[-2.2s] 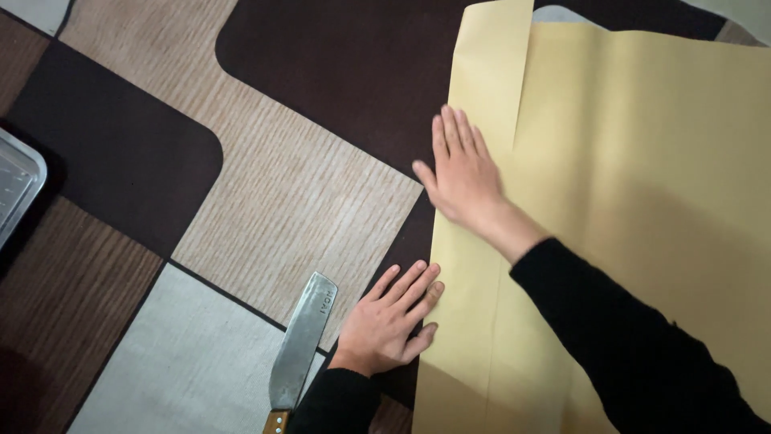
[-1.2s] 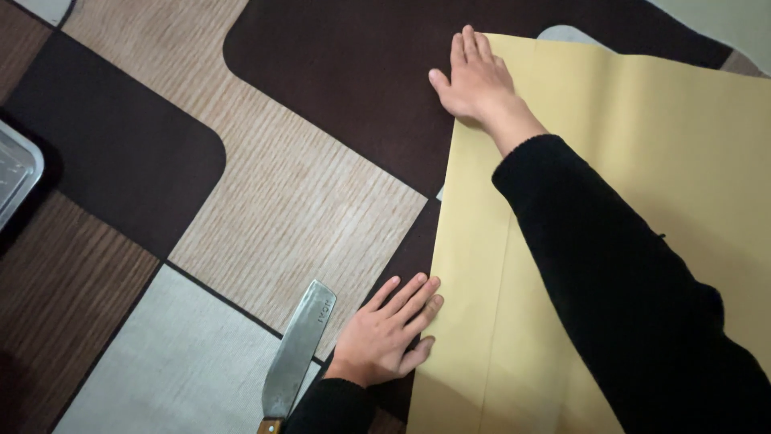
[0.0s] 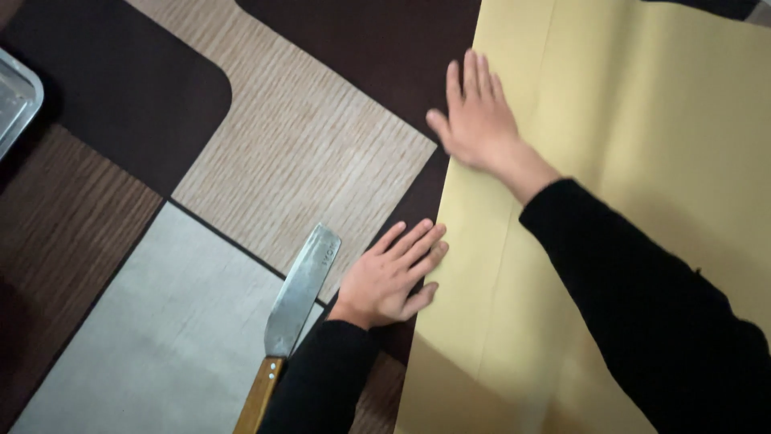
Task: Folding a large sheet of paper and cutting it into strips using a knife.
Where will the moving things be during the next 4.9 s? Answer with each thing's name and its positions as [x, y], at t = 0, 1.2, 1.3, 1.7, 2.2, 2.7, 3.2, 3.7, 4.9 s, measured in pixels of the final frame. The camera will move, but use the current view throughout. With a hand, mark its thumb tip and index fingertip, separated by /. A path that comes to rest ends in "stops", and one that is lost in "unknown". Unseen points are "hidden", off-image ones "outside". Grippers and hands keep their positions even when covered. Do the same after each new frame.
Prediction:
knife with wooden handle: [284, 332] [284, 332] [284, 332] [284, 332] [280, 320] [319, 395] outside outside outside
left hand: [437, 286]/[448, 243] [411, 414]/[413, 366] [412, 389]/[416, 341] [389, 404]/[395, 363] [300, 382]/[277, 349] outside/[291, 420] outside outside outside
right hand: [429, 110]/[453, 62] [415, 291]/[424, 235] [424, 310]/[431, 256] [448, 310]/[457, 260] [448, 296]/[459, 249] [442, 291]/[442, 252] [425, 298]/[433, 247] [418, 310]/[429, 250] [419, 307]/[430, 250]

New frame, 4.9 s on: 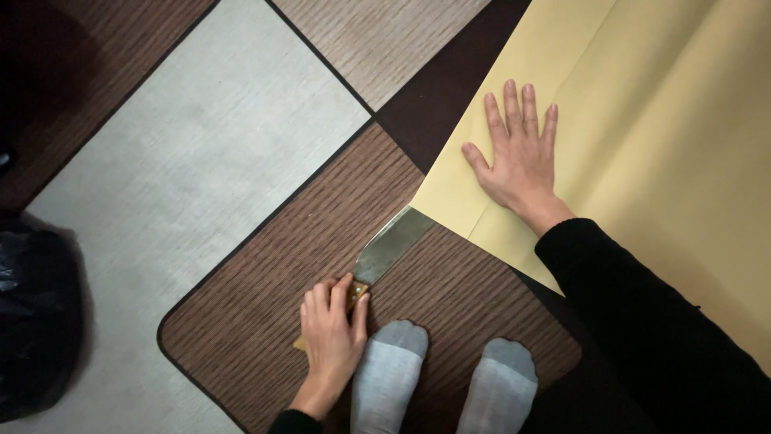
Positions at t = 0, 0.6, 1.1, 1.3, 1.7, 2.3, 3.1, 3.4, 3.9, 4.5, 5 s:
knife with wooden handle: [375, 262] [378, 254] [377, 253] [380, 247] [379, 243] [379, 248] [382, 240] [386, 228] [393, 213] [397, 205] [397, 205]
large yellow paper sheet: [632, 145] [632, 145] [632, 145] [632, 145] [632, 145] [634, 162] [639, 173] [639, 171] [640, 173] [648, 151] [648, 151]
left hand: [365, 297]/[350, 277] [370, 288]/[355, 269] [368, 289]/[353, 269] [374, 280]/[360, 262] [371, 274]/[358, 256] [370, 280]/[356, 261] [372, 273]/[359, 253] [377, 262]/[362, 242] [381, 246]/[368, 226] [438, 257]/[445, 235] [431, 269]/[448, 242]
right hand: [465, 144]/[488, 90] [465, 145]/[488, 91] [465, 144]/[490, 90] [464, 145]/[488, 91] [465, 144]/[488, 91] [456, 165]/[480, 112] [452, 174]/[476, 120] [452, 175]/[477, 120] [449, 177]/[480, 123] [458, 163]/[478, 125] [491, 79]/[513, 32]

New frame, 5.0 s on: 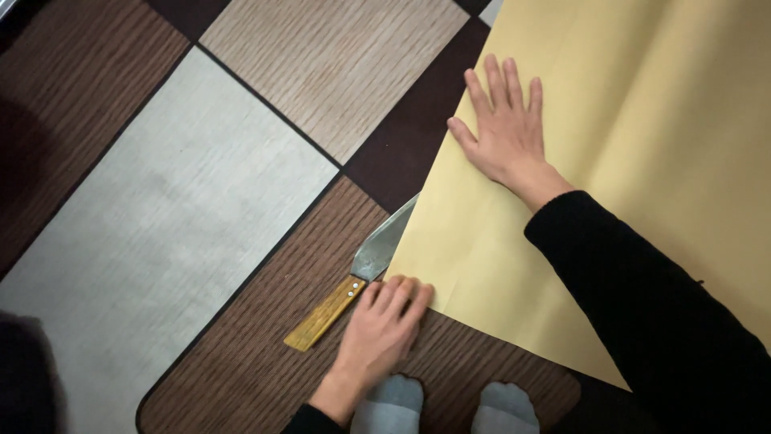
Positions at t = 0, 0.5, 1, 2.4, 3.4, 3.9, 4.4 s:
knife with wooden handle: [371, 258] [369, 259] [371, 258] [377, 244] [380, 230] stops
large yellow paper sheet: [614, 175] [614, 175] [614, 175] [611, 188] [617, 191] [620, 184] [620, 184]
left hand: [414, 316]/[427, 287] [362, 296]/[343, 277] [363, 295]/[347, 275] [367, 280]/[352, 259] [370, 268]/[355, 245] stops
right hand: [451, 119]/[468, 69] [457, 112]/[482, 62] [461, 110]/[482, 62] [457, 131]/[475, 84] [452, 146]/[472, 98] [472, 102]/[476, 85] [472, 99]/[492, 52]

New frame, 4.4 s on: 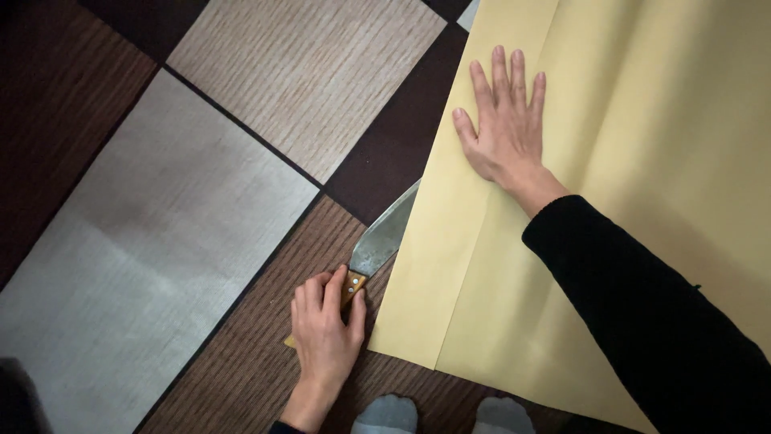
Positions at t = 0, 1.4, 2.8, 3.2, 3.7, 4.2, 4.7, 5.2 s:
knife with wooden handle: [369, 253] [381, 205] [395, 142] [406, 159] [406, 141] [412, 124] [416, 102] [420, 78]
large yellow paper sheet: [608, 193] [612, 179] [626, 163] [635, 159] [642, 144] [646, 139] [644, 137] [646, 130]
left hand: [360, 292]/[342, 269] [371, 242]/[354, 221] [383, 184]/[369, 160] [393, 200]/[381, 173] [395, 181]/[382, 157] [399, 164]/[386, 140] [404, 143]/[391, 119] [408, 121]/[396, 96]
right hand: [456, 109]/[474, 59] [462, 108]/[482, 59] [458, 112]/[481, 64] [459, 113]/[482, 64] [459, 117]/[485, 69] stops

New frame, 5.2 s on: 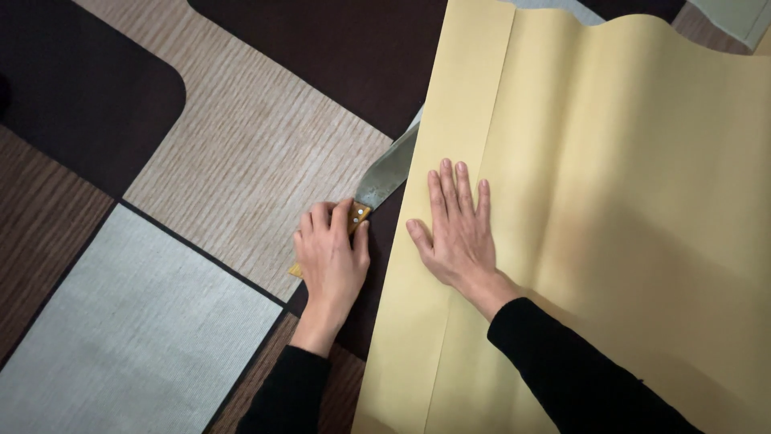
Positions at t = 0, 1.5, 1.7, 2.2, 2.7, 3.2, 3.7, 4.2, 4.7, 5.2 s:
knife with wooden handle: [372, 188] [381, 158] [383, 150] [384, 129] [390, 140] [389, 122] [392, 105] [395, 84] [399, 65] [398, 48]
left hand: [364, 227]/[350, 206] [373, 202]/[358, 181] [374, 195]/[359, 174] [377, 175]/[361, 152] [381, 188]/[366, 164] [381, 171]/[366, 148] [384, 153]/[367, 130] [386, 133]/[369, 111] [388, 116]/[370, 92] [390, 99]/[371, 76]

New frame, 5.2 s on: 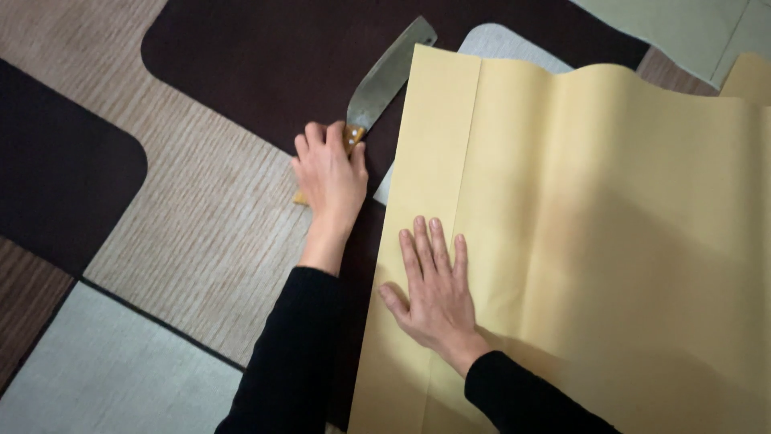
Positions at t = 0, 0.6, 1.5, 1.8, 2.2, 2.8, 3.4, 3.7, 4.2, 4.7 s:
knife with wooden handle: [365, 108] [327, 226] [293, 321] [293, 321] [293, 321] [293, 321] [293, 321] [288, 322] [264, 290] [257, 297]
yellow paper strip: [417, 241] [417, 241] [405, 251] [404, 253] [319, 282] [96, 303] [51, 290] [39, 332] stops
left hand: [363, 151]/[342, 129] [326, 257]/[305, 243] outside outside outside outside outside [313, 405]/[280, 377] [250, 369]/[239, 337] [337, 401]/[312, 366]
right hand: [380, 287]/[402, 232] [396, 280]/[404, 246] [434, 338]/[430, 308] [427, 329]/[432, 297] [349, 285]/[370, 240] [140, 353]/[159, 295] [277, 371]/[270, 332] [408, 385]/[406, 342] [440, 395]/[446, 340] [421, 386]/[427, 332]

